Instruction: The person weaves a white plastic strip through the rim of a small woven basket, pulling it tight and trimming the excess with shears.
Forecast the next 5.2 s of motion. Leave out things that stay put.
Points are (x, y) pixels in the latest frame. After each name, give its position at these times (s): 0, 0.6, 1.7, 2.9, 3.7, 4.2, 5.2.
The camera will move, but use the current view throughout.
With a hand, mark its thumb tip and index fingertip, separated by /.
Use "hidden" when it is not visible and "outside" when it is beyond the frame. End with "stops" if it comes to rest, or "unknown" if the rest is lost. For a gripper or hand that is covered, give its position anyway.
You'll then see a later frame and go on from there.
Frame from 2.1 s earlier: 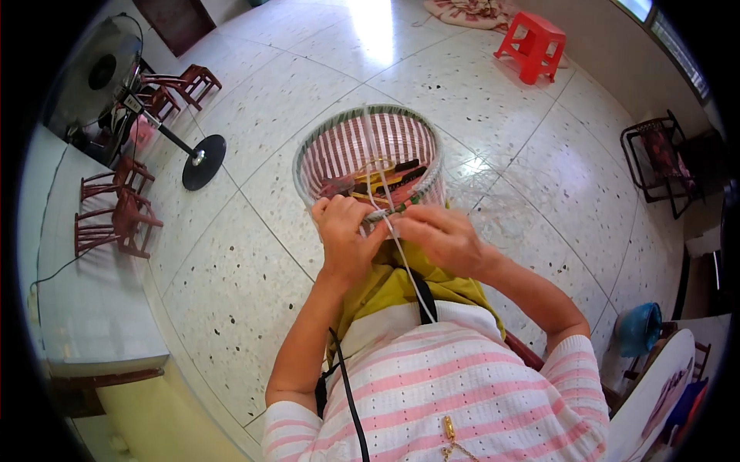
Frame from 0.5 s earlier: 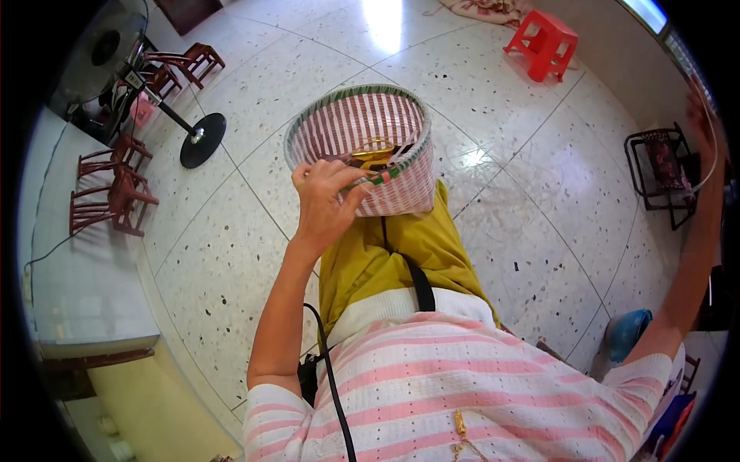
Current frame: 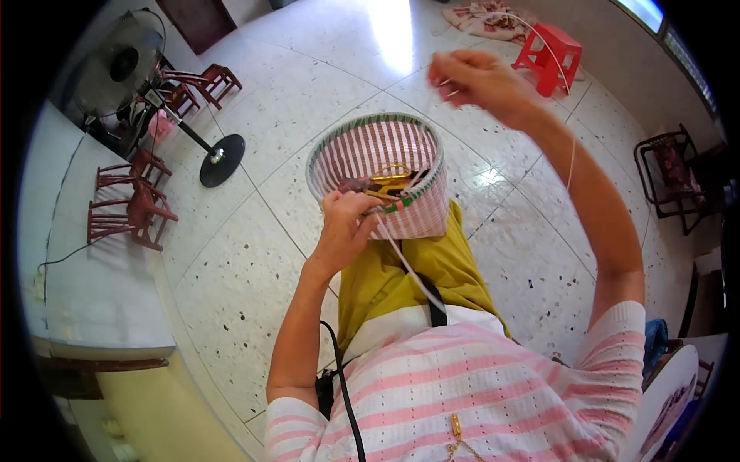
white plastic strip: (555, 58) (376, 101) (384, 114) (404, 261) (402, 235) (427, 234) (444, 223)
left hand: (376, 219)/(381, 207) (371, 191)/(376, 202) (391, 219)/(390, 206) (396, 220)/(387, 209) (393, 214)/(384, 201) (387, 206)/(386, 201) (389, 221)/(386, 206)
right hand: (434, 55)/(429, 76) (357, 149)/(362, 160) (386, 197)/(384, 194) (386, 204)/(390, 204) (407, 225)/(404, 219) (511, 307)/(515, 309) (439, 238)/(432, 238)

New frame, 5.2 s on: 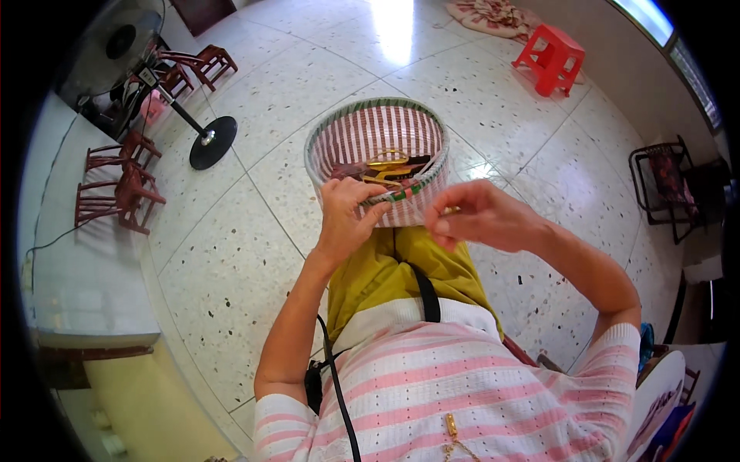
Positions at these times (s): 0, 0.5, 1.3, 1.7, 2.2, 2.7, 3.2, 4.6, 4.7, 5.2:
pink and white woven basket: (377, 159) (377, 156) (381, 158) (381, 168) (381, 175) (382, 174) (382, 162) stops
white plastic strip: (445, 213) (384, 198) (386, 176) (392, 190) (394, 201) (392, 204) (389, 180) (394, 173) (394, 174) (394, 167)
left hand: (386, 207)/(384, 193) (381, 200)/(382, 188) (391, 219)/(384, 207) (390, 246)/(383, 238) (391, 258)/(386, 251) (391, 259)/(386, 251) (389, 233)/(382, 223) (388, 226)/(377, 217) stops
right hand: (439, 228)/(432, 227) (399, 193)/(380, 194) (383, 182)/(377, 183) (391, 223)/(386, 220) (390, 236)/(388, 233) (390, 240)/(387, 238) (390, 219)/(385, 216) (390, 212)/(387, 210) stops

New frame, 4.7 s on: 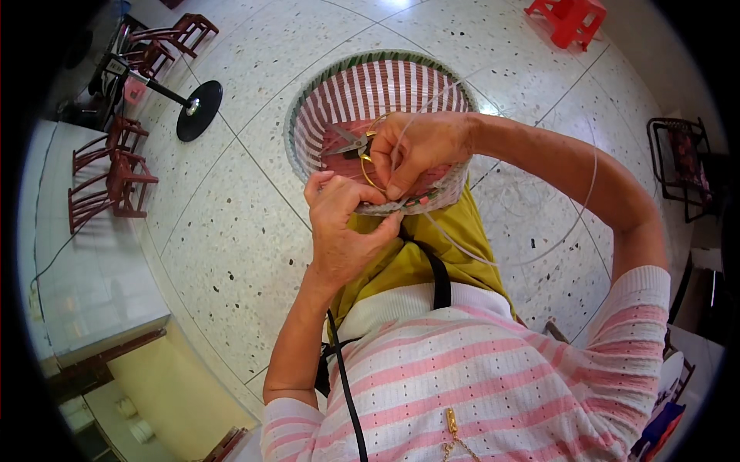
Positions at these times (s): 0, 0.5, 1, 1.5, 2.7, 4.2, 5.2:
white plastic strip: (395, 148) (395, 141) (396, 136) (396, 131) (379, 136) (404, 184) (394, 144)
left hand: (391, 213)/(376, 205) (389, 213)/(378, 202) (388, 211)/(376, 200) (387, 209)/(372, 199) (381, 198)/(371, 199) (399, 252)/(393, 246) (387, 209)/(376, 196)
right hand: (391, 198)/(388, 192) (391, 197)/(388, 189) (389, 192)/(385, 188) (388, 193)/(385, 188) (374, 179)/(375, 178) (396, 232)/(398, 223) (389, 199)/(394, 196)

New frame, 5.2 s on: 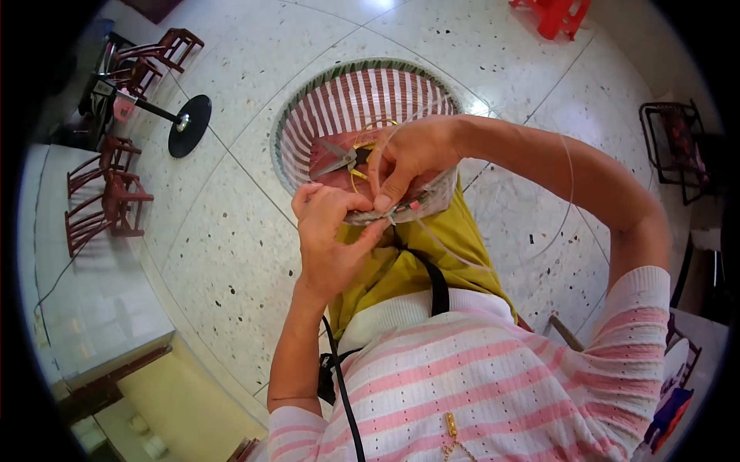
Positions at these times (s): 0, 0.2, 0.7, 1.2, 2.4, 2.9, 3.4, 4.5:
pink and white woven basket: (368, 141) (360, 141) (363, 143) (363, 146) (356, 144) (356, 142) (355, 140) (352, 152)
white plastic strip: (380, 156) (369, 152) (373, 156) (390, 214) (394, 260) (439, 193) (430, 182) (344, 120)
left hand: (378, 222)/(366, 210) (381, 218)/(368, 200) (382, 203)/(389, 191) (388, 208)/(390, 197) (389, 188)/(360, 172) (396, 178)/(361, 166) (384, 184)/(371, 169) (374, 198)/(362, 184)
right hand: (379, 213)/(384, 208) (398, 183)/(407, 165) (422, 221)/(428, 217) (398, 216)/(423, 233) (426, 276)/(430, 279) (566, 288)/(570, 290) (597, 246)/(600, 246) (364, 161)/(360, 158)

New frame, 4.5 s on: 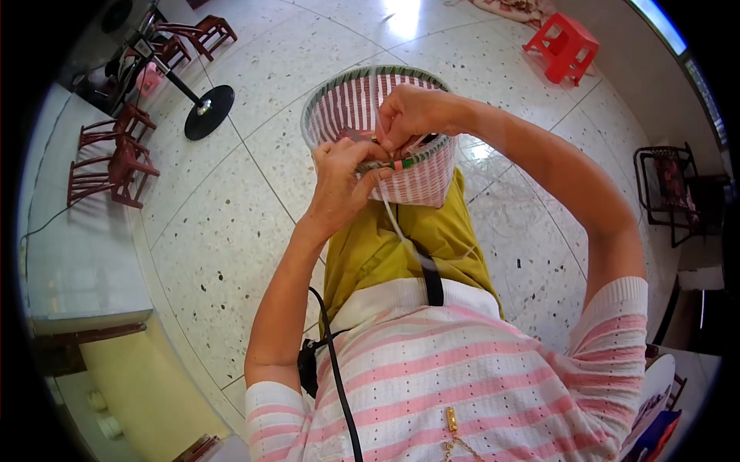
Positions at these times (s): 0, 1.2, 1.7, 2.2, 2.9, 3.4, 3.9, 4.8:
white plastic strip: (375, 110) (385, 123) (385, 184) (429, 217) (448, 235) (431, 237) (394, 193) (390, 164)
left hand: (390, 176)/(381, 162) (392, 176)/(376, 156) (384, 172)/(376, 157) (381, 170)/(379, 161) (390, 180)/(386, 168) (387, 195)/(384, 177) (389, 201)/(379, 188) (389, 226)/(376, 215)
right hand: (385, 146)/(382, 144) (413, 174)/(408, 164) (407, 200)/(400, 194) (513, 291)/(516, 293) (497, 208)/(488, 211) (404, 128)/(378, 151) (377, 162)/(369, 165) (387, 209)/(382, 206)

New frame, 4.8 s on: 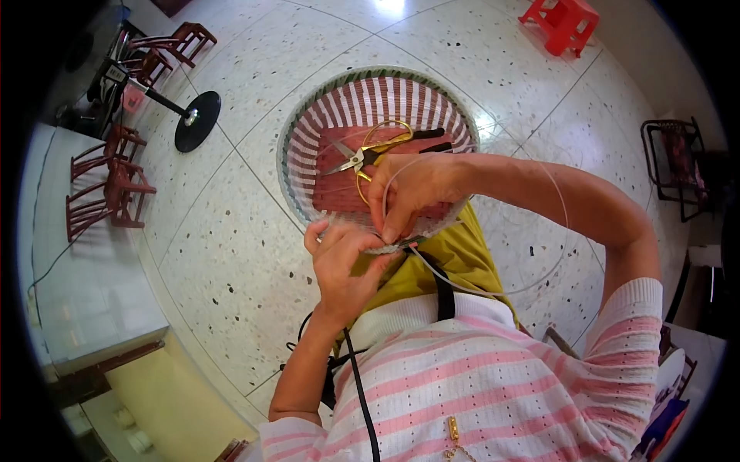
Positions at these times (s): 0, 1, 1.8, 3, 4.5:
pink and white woven basket: (378, 159) (370, 146) (366, 150) (364, 148) (366, 154)
white plastic strip: (387, 187) (409, 221) (368, 174) (433, 207) (368, 96)
left hand: (392, 255)/(377, 247) (381, 207)/(378, 190) (390, 206)/(370, 191) (384, 185)/(366, 161) (376, 205)/(374, 188)
right hand: (388, 241)/(382, 235) (438, 239)/(416, 227) (404, 193)/(396, 179) (560, 289)/(560, 292) (381, 176)/(376, 176)

